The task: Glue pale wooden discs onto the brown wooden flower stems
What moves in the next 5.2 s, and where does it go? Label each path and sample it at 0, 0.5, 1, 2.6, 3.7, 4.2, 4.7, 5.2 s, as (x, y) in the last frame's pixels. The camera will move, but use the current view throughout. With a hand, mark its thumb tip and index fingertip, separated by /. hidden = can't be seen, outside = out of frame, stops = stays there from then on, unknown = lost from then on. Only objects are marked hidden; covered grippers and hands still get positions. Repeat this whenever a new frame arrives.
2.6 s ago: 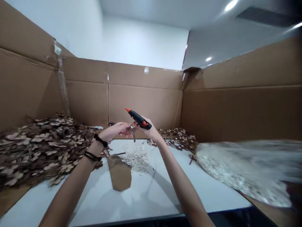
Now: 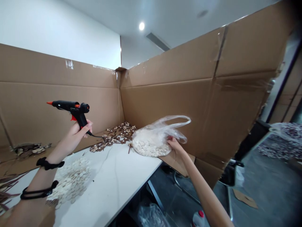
black and orange glue gun: (73, 109) (76, 111) (75, 115) (57, 112) (74, 108) (64, 104) (85, 115) (89, 112)
long translucent glue stick: hidden hidden hidden (117, 116) (130, 113) (115, 123) (123, 129) (128, 148)
clear plastic bag of pale discs: (153, 139) (149, 143) (140, 151) stops
left hand: (95, 125)/(92, 127) (95, 125)/(93, 127) (90, 121)/(94, 128) (71, 119)/(79, 124) (85, 120)/(89, 118) (78, 118)/(81, 112) (67, 160)/(68, 164) (37, 186)/(40, 185)

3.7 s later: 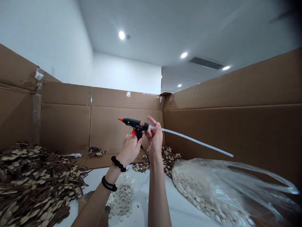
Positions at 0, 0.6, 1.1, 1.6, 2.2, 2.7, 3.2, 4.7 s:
black and orange glue gun: (135, 125) (131, 122) (143, 132) (145, 130) (136, 134) (143, 130) (154, 128) (149, 130)
long translucent glue stick: (191, 139) (171, 146) (178, 155) (185, 180) (186, 153) (189, 163) (200, 166) (192, 157)
brown cardboard scrap: (92, 208) (92, 208) (92, 208) (92, 208) (92, 208) (92, 208) hidden outside
brown wooden flower stem: hidden hidden hidden hidden hidden (116, 119) hidden outside
left hand: (142, 137)/(143, 135) (137, 134)/(138, 129) (122, 169)/(121, 173) (99, 182)/(100, 183) (84, 160)/(85, 161) (114, 118)/(119, 123) unknown
right hand: (158, 122)/(148, 119) (140, 126)/(138, 121) (145, 128)/(141, 131) (141, 131)/(142, 130) (137, 129)/(133, 138) (150, 126)/(138, 136) (162, 124)/(148, 131) (155, 124)/(145, 130)

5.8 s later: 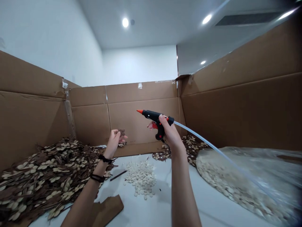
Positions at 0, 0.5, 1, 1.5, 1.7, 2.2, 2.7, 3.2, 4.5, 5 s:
black and orange glue gun: (157, 119) (160, 117) (155, 120) (144, 126) (143, 128) (143, 128) (144, 129) (144, 129) (145, 138) (154, 118)
long translucent glue stick: (219, 152) (226, 155) (208, 150) (201, 138) (196, 132) (196, 130) (199, 131) (203, 131) (153, 164) (192, 170)
brown wooden flower stem: (122, 136) (112, 198) (116, 114) (115, 129) (116, 132) (118, 133) (118, 133) (117, 132) (118, 130) (129, 131)
small pale wooden disc: hidden hidden hidden hidden hidden hidden hidden hidden (138, 139) (143, 126)
left hand: (121, 131)/(120, 132) (109, 200)/(110, 202) (115, 112)/(120, 115) (119, 123)/(122, 131) (120, 124)/(122, 133) (121, 125)/(124, 134) (122, 125)/(125, 135) (119, 125)/(120, 134) (118, 124)/(121, 129) (129, 126)/(132, 131)
right hand: (159, 114)/(151, 121) (165, 113)/(155, 120) (159, 115)/(148, 120) (149, 119)/(142, 133) (148, 119)/(143, 135) (147, 120)/(145, 136) (148, 120)/(144, 135) (146, 121)/(146, 135) (136, 140)/(140, 139) (144, 126)/(149, 123)

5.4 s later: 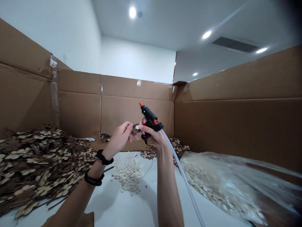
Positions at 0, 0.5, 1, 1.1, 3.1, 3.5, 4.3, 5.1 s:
black and orange glue gun: (150, 118) (147, 119) (147, 117) (148, 117) (154, 124) (141, 122) (139, 125) (137, 124)
long translucent glue stick: (183, 175) (175, 174) (164, 177) (164, 177) (197, 163) (179, 147) (189, 142) (191, 144)
brown wooden flower stem: (135, 129) (134, 129) (133, 126) (133, 125) hidden (114, 162) stops
brown wooden flower stem: hidden hidden hidden hidden (99, 158) (116, 122) stops
left hand: (134, 124)/(135, 130) (133, 123)/(133, 132) (134, 126)/(133, 130) (133, 126)/(132, 129) (110, 154)/(105, 152) (116, 118)/(116, 122) (119, 117)/(120, 122) (118, 117)/(119, 122)
right hand: (139, 126)/(143, 124) (136, 127)/(141, 126) (137, 124)/(141, 123) (137, 122)/(140, 124) (152, 121)/(150, 126) (146, 119)/(137, 129) (142, 120)/(138, 134) (139, 120)/(141, 134)

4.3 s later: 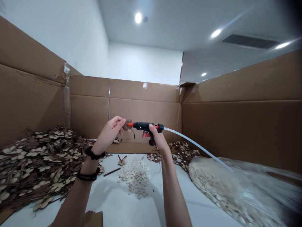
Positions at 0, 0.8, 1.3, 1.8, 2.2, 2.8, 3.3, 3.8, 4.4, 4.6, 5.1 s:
black and orange glue gun: (146, 127) (144, 127) (149, 124) (135, 150) (140, 141) (153, 119) (142, 123) (142, 122) (146, 120) stops
long translucent glue stick: (199, 146) (201, 148) (137, 166) (125, 189) (130, 180) (164, 191) (153, 192) (154, 191) (162, 189) (164, 188) (165, 187)
brown wooden flower stem: (127, 125) (126, 125) (125, 129) (120, 127) (121, 128) (132, 131) (132, 132) (134, 129) stops
left hand: (127, 119)/(127, 125) (126, 119)/(126, 124) (123, 124)/(124, 129) (118, 123)/(119, 128) (120, 122)/(120, 128) (132, 126)/(130, 131) (132, 127)/(130, 132) (134, 127)/(132, 130) (133, 125)/(134, 129) stops
right hand: (149, 123)/(145, 136) (146, 123)/(148, 136) (142, 132)/(145, 129) (133, 158)/(134, 155) (133, 146)/(137, 145) (138, 127)/(145, 127) (134, 130)/(140, 129) (133, 129)/(139, 129) (135, 128)/(140, 126) stops

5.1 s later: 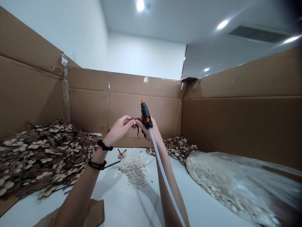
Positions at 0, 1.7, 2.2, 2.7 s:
black and orange glue gun: (146, 115) (172, 128) (168, 126) (164, 123)
long translucent glue stick: (164, 178) (172, 162) (178, 166) (187, 171)
brown wooden flower stem: (135, 122) (162, 128) (157, 127) (152, 125)
small pale wooden disc: (134, 122) (162, 128) (158, 126) (153, 124)
right hand: (136, 121)/(142, 121) (163, 126)/(169, 129) unknown

